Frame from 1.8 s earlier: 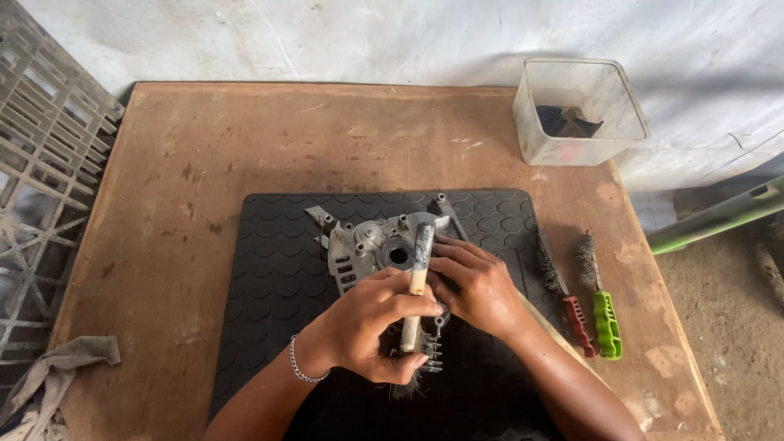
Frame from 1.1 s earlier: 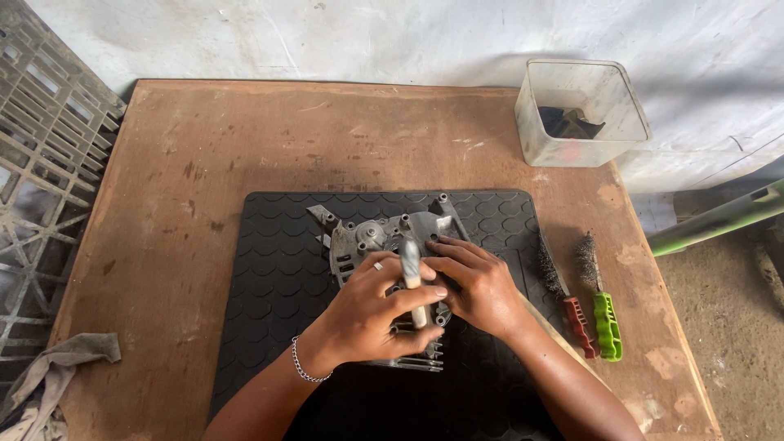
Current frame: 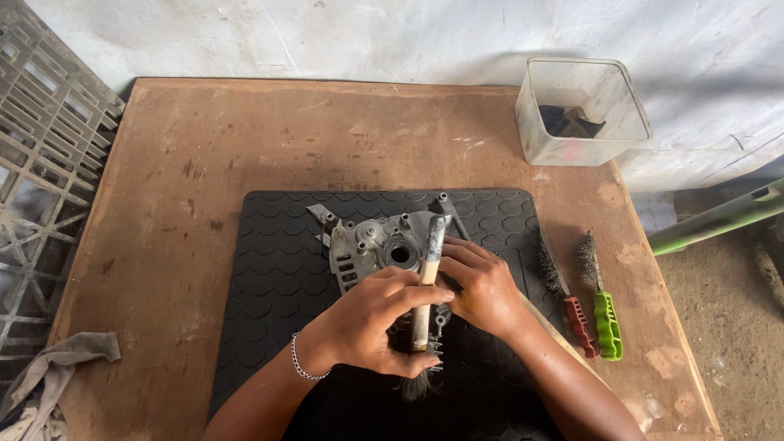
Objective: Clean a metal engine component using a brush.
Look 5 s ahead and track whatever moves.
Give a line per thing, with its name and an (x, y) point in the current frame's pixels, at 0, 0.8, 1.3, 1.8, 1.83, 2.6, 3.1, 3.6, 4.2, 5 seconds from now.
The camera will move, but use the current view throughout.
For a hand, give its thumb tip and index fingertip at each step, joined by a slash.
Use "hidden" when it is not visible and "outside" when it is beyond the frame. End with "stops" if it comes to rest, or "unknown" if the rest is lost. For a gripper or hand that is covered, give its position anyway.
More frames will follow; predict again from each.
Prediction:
left hand: (433, 357)/(447, 296) (435, 371)/(450, 298) (433, 352)/(441, 292) (438, 323)/(446, 279) (439, 323)/(447, 279) (433, 370)/(446, 288) (436, 345)/(450, 307) (426, 378)/(448, 323) (439, 354)/(453, 309) (442, 319)/(457, 300)
right hand: (446, 288)/(431, 264) (436, 292)/(426, 259) (439, 287)/(429, 262) (442, 287)/(429, 262) (441, 288)/(429, 262) (426, 297)/(424, 259) (430, 286)/(428, 263) (434, 286)/(431, 267) (436, 285)/(432, 263) (443, 297)/(429, 261)

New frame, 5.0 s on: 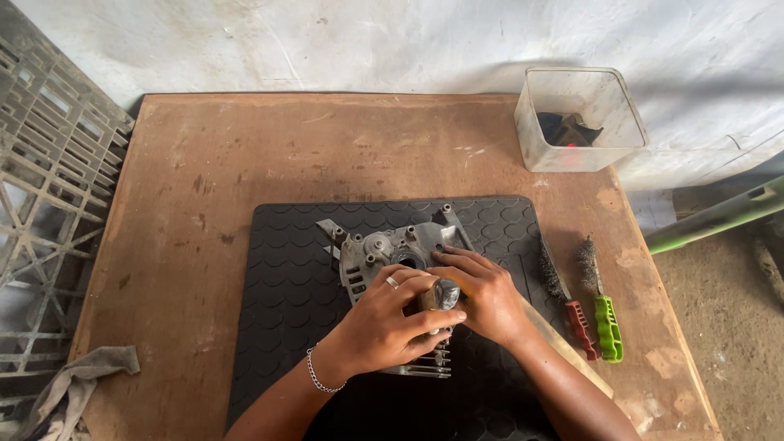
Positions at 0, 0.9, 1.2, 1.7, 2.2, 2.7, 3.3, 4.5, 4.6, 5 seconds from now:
wooden-handled paintbrush: (435, 311) (436, 316) (436, 347) (425, 332) (438, 328) (427, 308) (422, 325) (417, 333) (419, 328) (414, 325)
left hand: (445, 328)/(459, 310) (445, 337)/(457, 320) (444, 389)/(463, 356) (443, 372)/(447, 341) (452, 382)/(430, 268) (444, 344)/(430, 277) (441, 358)/(433, 300) (438, 390)/(430, 310) (443, 381)/(434, 306) (434, 378)/(421, 305)
right hand: (446, 305)/(431, 271) (444, 302)/(434, 277) (435, 304)/(435, 279) (439, 302)/(434, 278) (451, 297)/(436, 276) (443, 282)/(438, 280) stops

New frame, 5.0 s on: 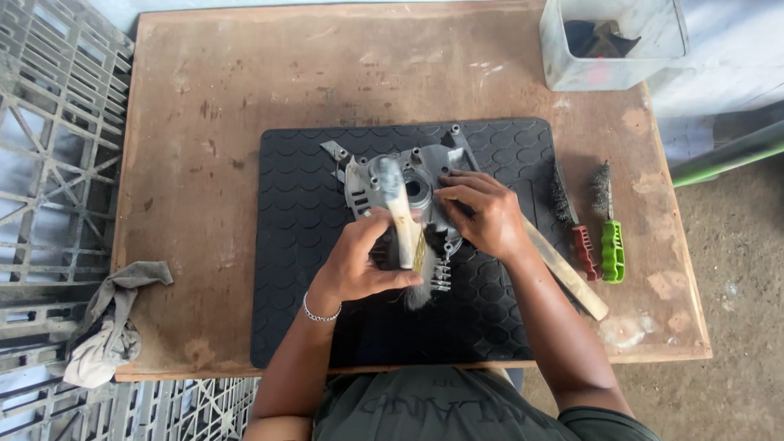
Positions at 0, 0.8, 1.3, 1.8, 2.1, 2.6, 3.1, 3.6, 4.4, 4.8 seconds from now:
wooden-handled paintbrush: (407, 235) (408, 245) (407, 236) (409, 260) (410, 240) (409, 257) (394, 225) (410, 235) (406, 233) (400, 256)
left hand: (424, 282)/(415, 217) (428, 285)/(424, 229) (425, 257)/(418, 210) (427, 297)/(423, 239) (428, 264)/(423, 217) (427, 300)/(421, 239) (419, 255)/(402, 198) (428, 267)/(418, 218) (428, 263)/(416, 212) (422, 298)/(414, 241)

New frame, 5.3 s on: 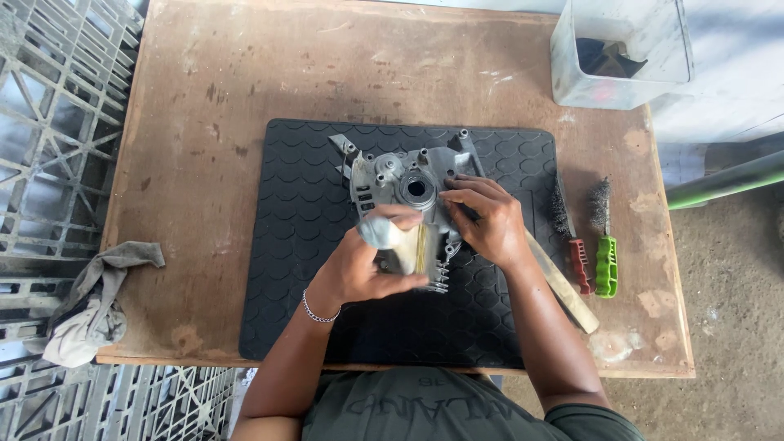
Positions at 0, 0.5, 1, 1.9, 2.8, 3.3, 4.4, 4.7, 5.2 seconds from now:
left hand: (430, 284)/(422, 220) (435, 276)/(433, 219) (428, 304)/(428, 237) (433, 280)/(429, 221) (434, 265)/(420, 212) (435, 288)/(429, 222) (432, 281)/(421, 219) (427, 308)/(424, 245) (431, 271)/(421, 208)

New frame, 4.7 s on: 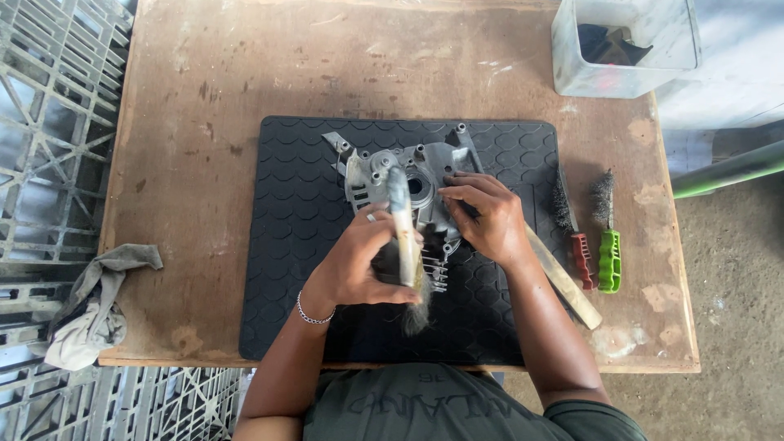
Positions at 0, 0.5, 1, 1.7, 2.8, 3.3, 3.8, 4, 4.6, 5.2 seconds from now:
wooden-handled paintbrush: (408, 250) (405, 231) (410, 243) (406, 247) (405, 232) (408, 236) (398, 235) (405, 242) (399, 238) (400, 231)
left hand: (425, 306)/(421, 242) (429, 269)/(417, 204) (432, 294)/(426, 224) (426, 297)/(418, 229) (429, 266)/(413, 210) (433, 278)/(420, 217) (424, 271)/(403, 214) (429, 285)/(415, 222) (422, 275)/(398, 205) (428, 266)/(400, 204)

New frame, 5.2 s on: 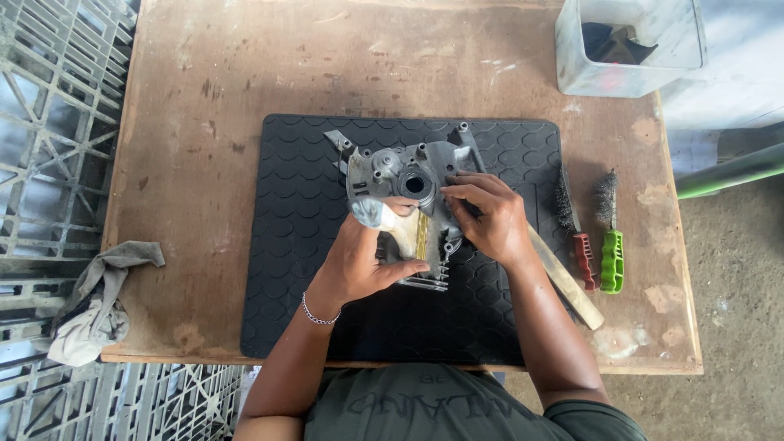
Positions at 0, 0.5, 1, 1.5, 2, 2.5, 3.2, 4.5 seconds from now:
left hand: (431, 265)/(404, 203) (436, 278)/(422, 219) (425, 277)/(406, 215) (432, 257)/(406, 213) (428, 286)/(414, 221) (428, 262)/(403, 212) (428, 256)/(403, 213) (430, 273)/(411, 218)

